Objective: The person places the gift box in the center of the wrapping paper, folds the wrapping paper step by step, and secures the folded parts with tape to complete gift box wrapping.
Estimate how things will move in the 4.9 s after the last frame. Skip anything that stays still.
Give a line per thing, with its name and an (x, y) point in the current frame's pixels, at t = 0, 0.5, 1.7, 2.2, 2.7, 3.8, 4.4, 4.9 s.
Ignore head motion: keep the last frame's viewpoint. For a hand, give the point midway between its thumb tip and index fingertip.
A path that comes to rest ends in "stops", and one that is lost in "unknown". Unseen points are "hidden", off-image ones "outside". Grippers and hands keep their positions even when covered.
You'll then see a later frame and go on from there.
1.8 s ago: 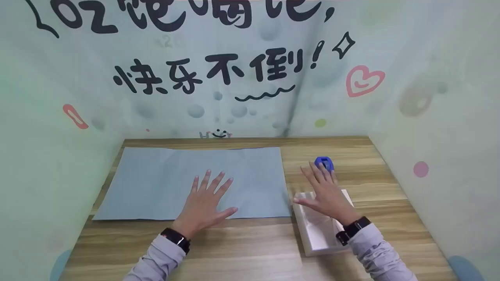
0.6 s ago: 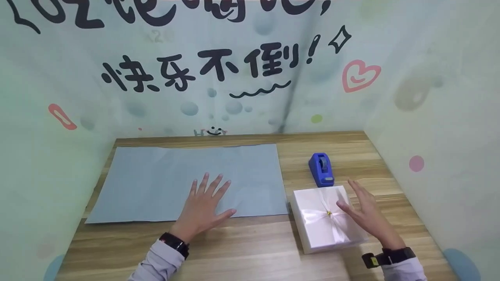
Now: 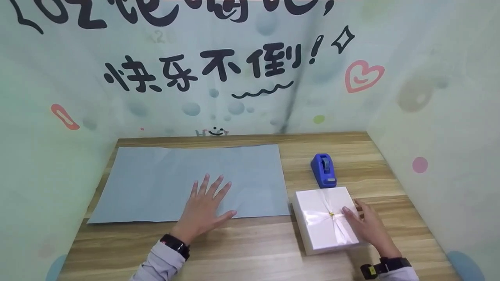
white gift box with ribbon: (330, 219) (330, 219) (329, 218) (325, 219) (321, 219) (296, 211) (282, 212) (261, 197)
right hand: (349, 198) (348, 204) (347, 206) (344, 206) (344, 203) (320, 198) (308, 199) (318, 192)

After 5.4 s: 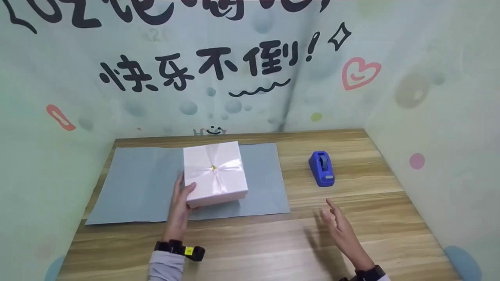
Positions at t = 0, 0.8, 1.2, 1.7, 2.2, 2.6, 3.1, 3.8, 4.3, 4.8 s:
white gift box with ribbon: (215, 173) (197, 172) (195, 171) (194, 172) (194, 173) (194, 173) (194, 173) (204, 177) (236, 188) (255, 193)
blue wrapping paper: (191, 183) (191, 183) (191, 183) (191, 183) (191, 183) (191, 183) (192, 183) (202, 185) (234, 195) (254, 201)
left hand: (187, 172) (171, 169) (171, 173) (171, 176) (167, 177) (167, 177) (167, 178) (161, 180) (188, 190) (226, 202)
right hand: (324, 200) (331, 205) (328, 205) (319, 203) (301, 194) (293, 192) (285, 197) (295, 199) (331, 210) (352, 212)

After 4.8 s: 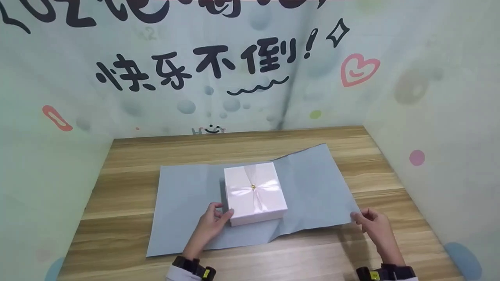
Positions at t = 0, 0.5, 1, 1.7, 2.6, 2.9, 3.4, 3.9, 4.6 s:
blue wrapping paper: (253, 200) (253, 199) (249, 199) (232, 199) stops
left hand: (226, 201) (232, 197) (232, 196) (238, 189) (234, 183) (239, 179) (240, 182) (234, 182) (232, 184)
right hand: (352, 209) (346, 198) (327, 191) (250, 210) (292, 211) (295, 224) (295, 225) (289, 209) (248, 192)

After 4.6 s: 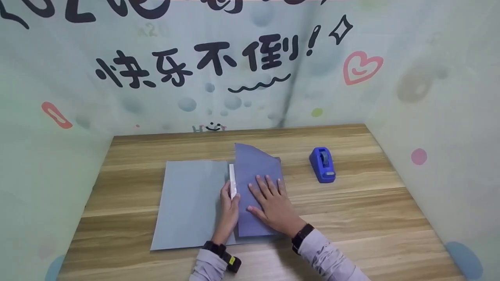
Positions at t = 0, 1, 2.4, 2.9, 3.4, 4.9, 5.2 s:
blue wrapping paper: (230, 199) (228, 201) (253, 192) (256, 191) (260, 192) stops
left hand: (233, 182) (160, 196) (246, 187) (271, 192) (261, 183) (236, 177) (235, 178)
right hand: (249, 191) (244, 195) (246, 196) (256, 196) (263, 186) (278, 188) (280, 188)

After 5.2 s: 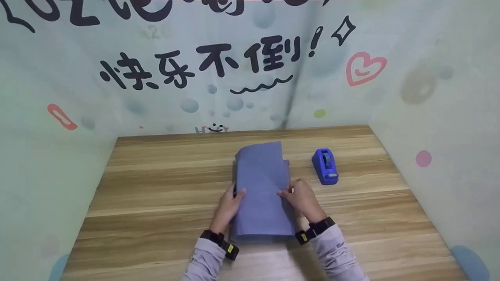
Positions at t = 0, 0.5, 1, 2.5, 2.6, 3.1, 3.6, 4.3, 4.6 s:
left hand: (236, 180) (239, 184) (238, 183) (234, 180) (234, 180) (236, 180) (259, 184) (277, 191) unknown
right hand: (281, 189) (288, 188) (290, 186) (284, 184) (284, 184) (283, 184) (282, 180) (286, 184) (306, 175)

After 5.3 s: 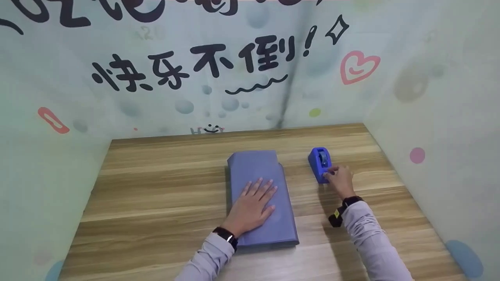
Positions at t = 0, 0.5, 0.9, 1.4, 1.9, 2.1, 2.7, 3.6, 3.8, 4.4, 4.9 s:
piece of clear tape: hidden hidden (326, 165) (327, 171) (330, 177) (330, 178) (329, 180) (329, 184) (324, 179) (284, 181) (284, 185)
right hand: (325, 166) (325, 165) (327, 162) (334, 162) (337, 171) (337, 173) (334, 174) (332, 178) (322, 176) (284, 178) (285, 178)

